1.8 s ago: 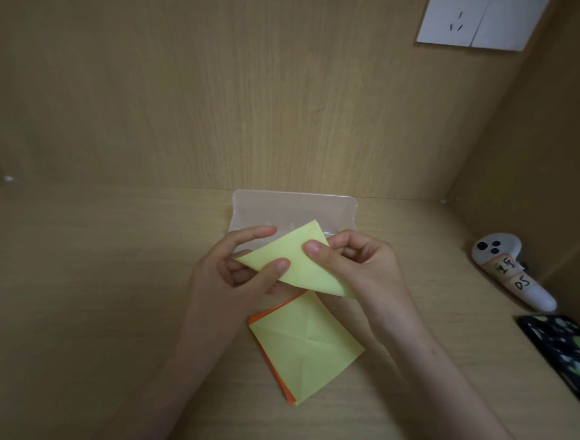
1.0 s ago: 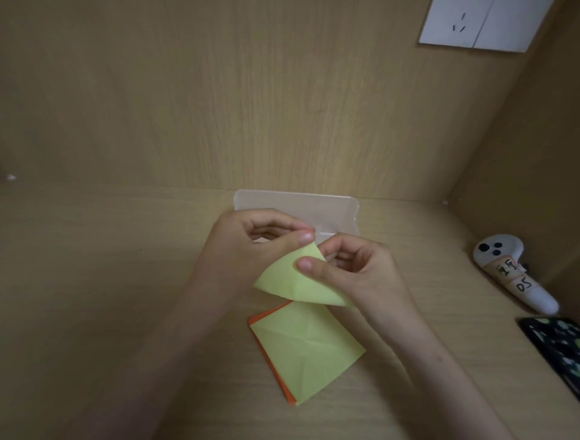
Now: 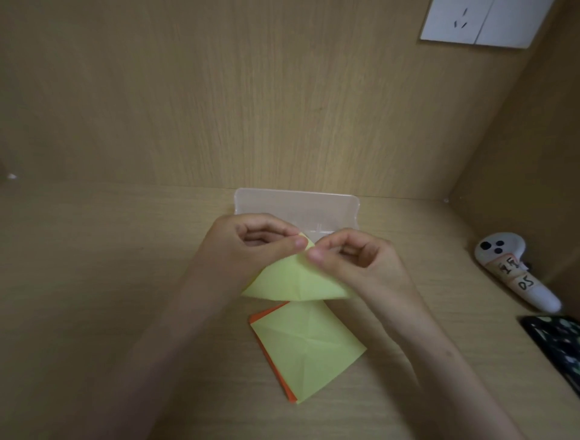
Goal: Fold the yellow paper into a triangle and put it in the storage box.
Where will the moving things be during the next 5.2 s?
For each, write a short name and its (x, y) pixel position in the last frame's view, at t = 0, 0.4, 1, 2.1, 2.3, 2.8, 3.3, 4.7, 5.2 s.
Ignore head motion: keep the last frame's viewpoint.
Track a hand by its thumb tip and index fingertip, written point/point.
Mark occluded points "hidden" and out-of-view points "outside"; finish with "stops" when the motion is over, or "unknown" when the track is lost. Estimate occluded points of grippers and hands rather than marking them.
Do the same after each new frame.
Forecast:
yellow paper sheet: (298, 277) (296, 236) (305, 237) (285, 275) (284, 273) (284, 276) (282, 278) (278, 264) (288, 282)
left hand: (305, 241)/(304, 235) (275, 211)/(276, 210) (273, 241)/(275, 242) (302, 245)/(297, 251) (300, 242)/(295, 248) (302, 250)/(299, 249) (296, 247)/(291, 254) (291, 236)/(286, 241) (291, 258)/(289, 252)
right hand: (305, 253)/(310, 258) (299, 265)/(301, 269) (325, 238)/(316, 237) (300, 262)/(300, 264) (302, 253)/(303, 255) (299, 253)/(297, 258) (301, 263)/(300, 267) (308, 260)/(309, 251) (298, 268)/(298, 264)

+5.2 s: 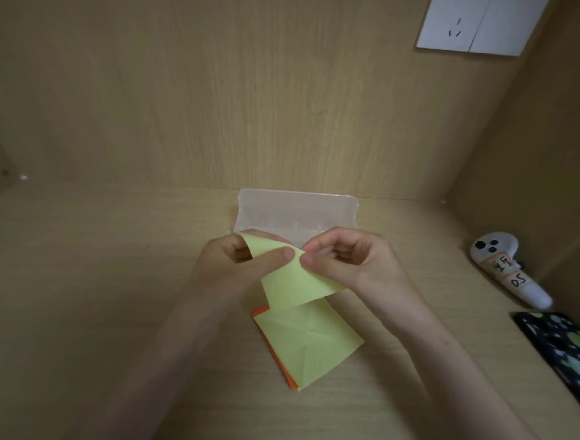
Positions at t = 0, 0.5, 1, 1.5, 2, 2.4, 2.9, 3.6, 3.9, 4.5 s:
yellow paper sheet: (290, 275) (296, 287) (296, 296) (303, 296) (322, 287) (304, 301) (304, 300) (285, 293) (289, 264) (316, 253)
left hand: (293, 253)/(291, 247) (298, 258)/(300, 260) (288, 264)/(288, 267) (270, 263)/(271, 262) (228, 247)/(230, 254) (296, 268)/(297, 250) (301, 274)/(301, 275) (285, 264)/(284, 268) (271, 244)/(273, 247) (275, 246)/(279, 251)
right hand: (299, 262)/(300, 259) (297, 267)/(301, 268) (298, 273)/(302, 276) (307, 275)/(312, 279) (327, 271)/(332, 276) (309, 280)/(314, 282) (308, 276)/(312, 278) (329, 276)/(331, 278) (345, 249)/(340, 261) (323, 256)/(331, 254)

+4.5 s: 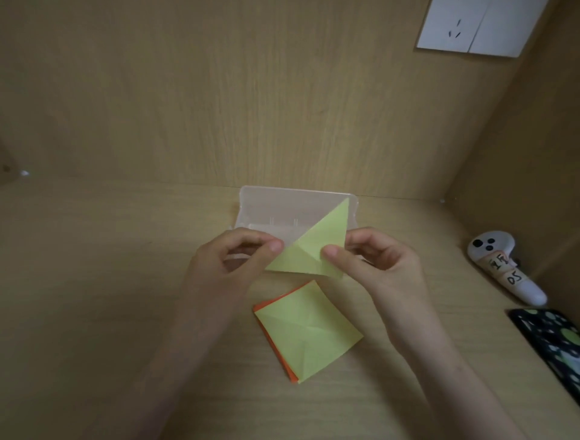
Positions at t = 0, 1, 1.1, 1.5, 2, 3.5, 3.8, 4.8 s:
yellow paper sheet: (317, 249) (300, 260) (296, 265) (293, 271) (301, 252) (290, 248) (289, 249) (276, 291)
left hand: (277, 242)/(281, 246) (280, 243)/(289, 238) (282, 242)/(283, 229) (282, 245)/(279, 235) (273, 234)/(267, 225) (305, 271)/(289, 242) (309, 277)/(296, 246) (296, 275)/(301, 271)
right hand: (324, 251)/(332, 249) (306, 260)/(310, 262) (303, 264)/(308, 267) (302, 266)/(306, 262) (275, 296)/(278, 290) (310, 263)/(301, 264) (309, 263)/(304, 264) (297, 290)/(307, 295)

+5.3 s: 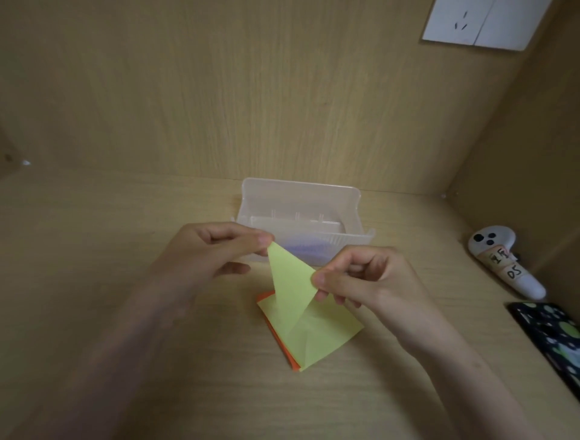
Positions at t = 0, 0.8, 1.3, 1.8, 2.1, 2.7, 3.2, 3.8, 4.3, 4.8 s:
yellow paper sheet: (291, 282) (300, 301) (298, 302) (283, 291) (298, 299) (312, 297) (331, 256) (311, 231) (302, 247) (308, 247)
left hand: (269, 237)/(276, 239) (314, 273)/(311, 272) (309, 272)/(309, 277) (292, 263)/(290, 268) (305, 268)/(304, 269) (285, 270)/(287, 274) (258, 245)/(262, 257) (289, 285)/(290, 288) (286, 284)/(287, 289) (284, 285)/(286, 289)
right hand: (312, 282)/(320, 288) (303, 282)/(309, 280) (307, 280)/(310, 280) (336, 278)/(337, 281) (304, 277)/(306, 276) (314, 275)/(319, 277) (333, 237)/(335, 240) (315, 218)/(319, 220) (308, 236)/(302, 233) (308, 235)/(309, 230)

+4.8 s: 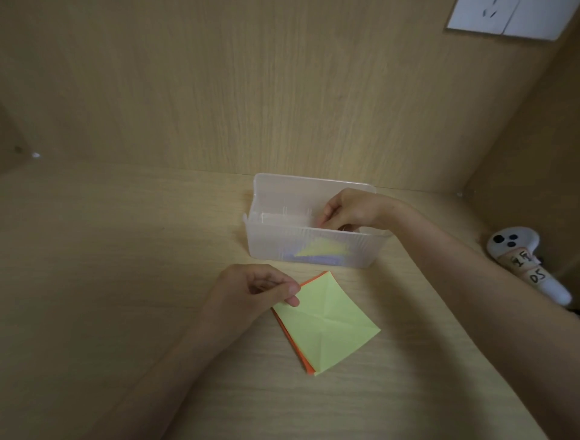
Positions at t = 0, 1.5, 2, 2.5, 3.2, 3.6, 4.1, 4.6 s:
yellow paper sheet: (324, 319) (317, 316) (320, 319) (322, 302) (321, 278) (328, 268) (326, 269) (325, 275)
stack of yellow and orange paper: (323, 322) (319, 326) (324, 331) (331, 347) stops
left hand: (299, 285)/(300, 290) (300, 317)/(302, 274) (308, 317)/(306, 282) (310, 283)/(314, 262) (302, 267)/(308, 251) (305, 249)/(323, 255) (315, 280)/(317, 263) (315, 289)/(317, 270)
right hand: (322, 233)/(322, 229) (328, 314)/(337, 287) (340, 305)/(352, 304) (343, 272)/(352, 271) (330, 302)/(322, 284) (341, 270)/(342, 273) (334, 268)/(345, 243) (336, 260)/(341, 260)

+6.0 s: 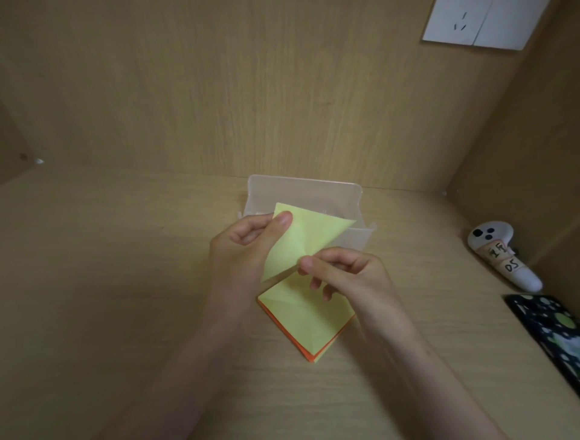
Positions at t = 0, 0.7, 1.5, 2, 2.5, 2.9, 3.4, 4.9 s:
yellow paper sheet: (300, 235) (305, 255) (289, 273) (276, 265) (239, 248) (273, 261) (278, 265) (292, 286)
left hand: (290, 216)/(288, 218) (294, 254)/(293, 246) (305, 253)/(306, 256) (288, 242)/(285, 251) (252, 220)/(251, 234) (287, 238)/(284, 248) (291, 243)/(287, 256) (298, 262)/(296, 242)
right hand: (301, 265)/(301, 264) (317, 259)/(319, 259) (301, 269)/(301, 270) (309, 273)/(308, 284) (340, 277)/(338, 289) (298, 255)/(298, 253) (299, 258)/(297, 259) (300, 268)/(302, 270)

